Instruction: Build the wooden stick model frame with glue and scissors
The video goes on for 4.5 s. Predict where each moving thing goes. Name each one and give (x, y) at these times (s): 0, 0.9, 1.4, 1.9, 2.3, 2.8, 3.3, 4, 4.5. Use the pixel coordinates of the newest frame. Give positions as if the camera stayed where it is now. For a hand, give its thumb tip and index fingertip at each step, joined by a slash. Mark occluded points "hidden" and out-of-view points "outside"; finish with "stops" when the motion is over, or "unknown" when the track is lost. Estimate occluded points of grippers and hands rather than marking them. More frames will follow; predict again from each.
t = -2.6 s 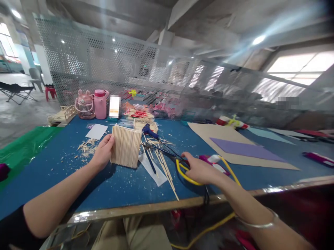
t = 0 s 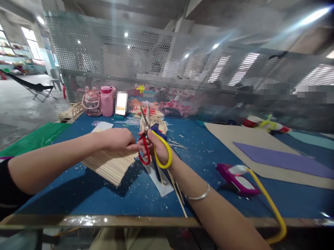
wooden stick model frame: (111, 163) (122, 147) (117, 156) (134, 132) (126, 126) (105, 120) (104, 123) (100, 123) (99, 124)
scissors with red and yellow handles: (150, 138) (159, 139) (156, 146) (163, 141) (158, 135) (143, 150) (139, 154) (182, 170) (173, 160)
left hand: (142, 151)/(127, 151) (108, 145)/(117, 141) (115, 142)/(121, 138) (112, 127)/(112, 123) (139, 140)/(131, 151) (123, 124)/(121, 126) (125, 127)/(125, 127) (120, 126)/(119, 127) (116, 127)/(117, 128)
right hand: (148, 128)/(140, 134) (149, 146)/(152, 134) (145, 145)/(144, 140) (149, 143)/(151, 133) (141, 136)/(146, 127) (134, 145)/(135, 143) (125, 157)/(129, 145) (175, 176)/(174, 165) (169, 164)/(165, 157)

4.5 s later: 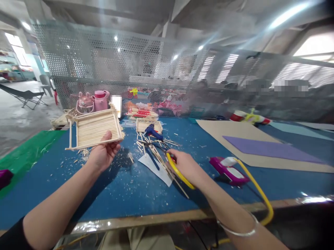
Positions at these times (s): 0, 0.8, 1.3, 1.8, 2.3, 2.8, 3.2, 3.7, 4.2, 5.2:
wooden stick model frame: (95, 128) (80, 129) (99, 129) (98, 131) (97, 130) (97, 132) (95, 132) (93, 131) (98, 132) (101, 131)
scissors with red and yellow handles: (169, 158) (166, 133) (139, 153) (137, 155) (139, 156) (137, 156) (136, 156) (136, 155) (137, 154) (138, 150)
left hand: (112, 130)/(113, 132) (100, 126)/(101, 126) (118, 132)/(122, 131) (120, 132)/(120, 135) (120, 132)/(120, 134) (120, 134)/(122, 134) (119, 133)/(120, 133) (117, 131)/(116, 133) (122, 134)/(121, 132) (121, 134)/(121, 134)
right hand: (166, 162)/(162, 155) (154, 133)/(160, 130) (128, 157)/(128, 148) (125, 160)/(125, 149) (127, 164)/(127, 154) (126, 165)/(126, 152) (131, 165)/(128, 155) (132, 162)/(129, 157) (132, 160)/(129, 154) (131, 158)/(128, 147)

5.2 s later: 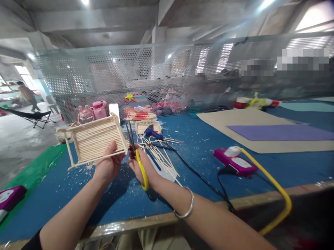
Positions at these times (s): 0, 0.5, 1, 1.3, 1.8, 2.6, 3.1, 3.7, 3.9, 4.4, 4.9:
wooden stick model frame: (97, 139) (100, 140) (93, 139) (92, 140) (90, 140) (95, 139) (93, 141) stops
scissors with red and yellow handles: (135, 153) (136, 155) (136, 154) (132, 158) (132, 159) (133, 161) (133, 159) stops
right hand: (129, 161)/(126, 151) (130, 165)/(125, 153) (128, 162)/(126, 151) (125, 171)/(123, 157) (128, 168)/(125, 159) (126, 173)/(124, 160) (127, 173)/(126, 159) (130, 168)/(126, 160) (131, 167)/(128, 160) (131, 166)/(127, 159) (132, 166)/(128, 161)

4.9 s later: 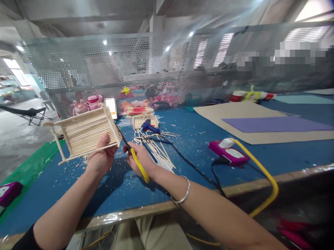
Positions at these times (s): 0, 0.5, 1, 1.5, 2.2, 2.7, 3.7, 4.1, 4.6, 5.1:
wooden stick model frame: (87, 133) (88, 134) (87, 132) (88, 135) (91, 134) (93, 134) (114, 137) (91, 130) (87, 131) (111, 136)
scissors with red and yellow handles: (131, 151) (130, 152) (130, 153) (129, 152) (130, 152) (130, 152) (152, 134) (135, 142) (128, 149) (151, 134)
left hand: (109, 131)/(108, 131) (113, 133)/(115, 136) (109, 132)/(108, 132) (111, 133)/(112, 133) (113, 134)/(113, 134) (113, 135)/(114, 134) (125, 141)/(124, 137) (103, 132)/(105, 130) (102, 131)/(102, 127) (121, 141)/(121, 133)
right hand: (129, 159)/(125, 155) (126, 160)/(123, 153) (125, 162)/(121, 157) (120, 162)/(121, 150) (126, 159)/(122, 153) (123, 161)/(120, 153) (136, 132)/(142, 128) (129, 152)/(133, 145) (125, 160)/(122, 155) (134, 133)/(138, 135)

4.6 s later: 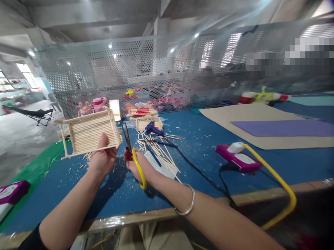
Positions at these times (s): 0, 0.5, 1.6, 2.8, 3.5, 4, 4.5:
wooden stick model frame: (91, 133) (114, 138) (93, 132) (92, 135) (88, 135) (96, 135) (101, 134)
scissors with red and yellow handles: (131, 151) (155, 137) (131, 150) (132, 153) (130, 153) (132, 152) (139, 147)
left hand: (106, 133)/(106, 129) (125, 143)/(125, 135) (107, 132)/(107, 130) (113, 136)/(111, 136) (111, 135)/(109, 134) (115, 138)/(114, 137) (113, 137)/(113, 136)
right hand: (128, 163)/(125, 158) (138, 136)/(142, 137) (122, 148)/(126, 159) (121, 156)/(127, 162) (119, 156)/(121, 156) (124, 161)/(124, 159) (129, 152)/(131, 154)

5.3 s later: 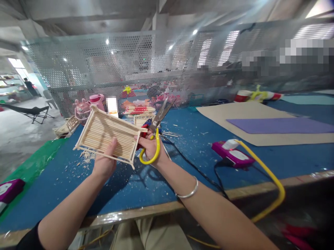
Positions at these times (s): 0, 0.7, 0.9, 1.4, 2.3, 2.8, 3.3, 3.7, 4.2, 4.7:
wooden stick model frame: (110, 136) (110, 135) (114, 136) (120, 138) (127, 129) (135, 124) (138, 123) (119, 134) (88, 124) (83, 132)
scissors with red and yellow handles: (154, 131) (150, 134) (154, 131) (155, 130) (161, 129) (164, 132) (166, 131) (156, 130) (139, 140) (127, 149)
left hand: (119, 137)/(115, 130) (116, 140)/(118, 132) (124, 139)/(121, 134) (135, 153)/(134, 158) (125, 141)/(129, 142) (93, 129)/(95, 138) (97, 142)/(95, 129) (131, 149)/(134, 145) (114, 122)/(113, 125) (115, 127)/(113, 128)
right hand: (133, 135)/(139, 133) (131, 137)/(136, 137) (134, 136)/(140, 134) (137, 134)/(143, 131) (143, 131)/(148, 129) (147, 130)/(147, 127) (148, 129)/(149, 127) (136, 134)/(142, 132) (129, 137)/(132, 145) (115, 156)/(121, 154)

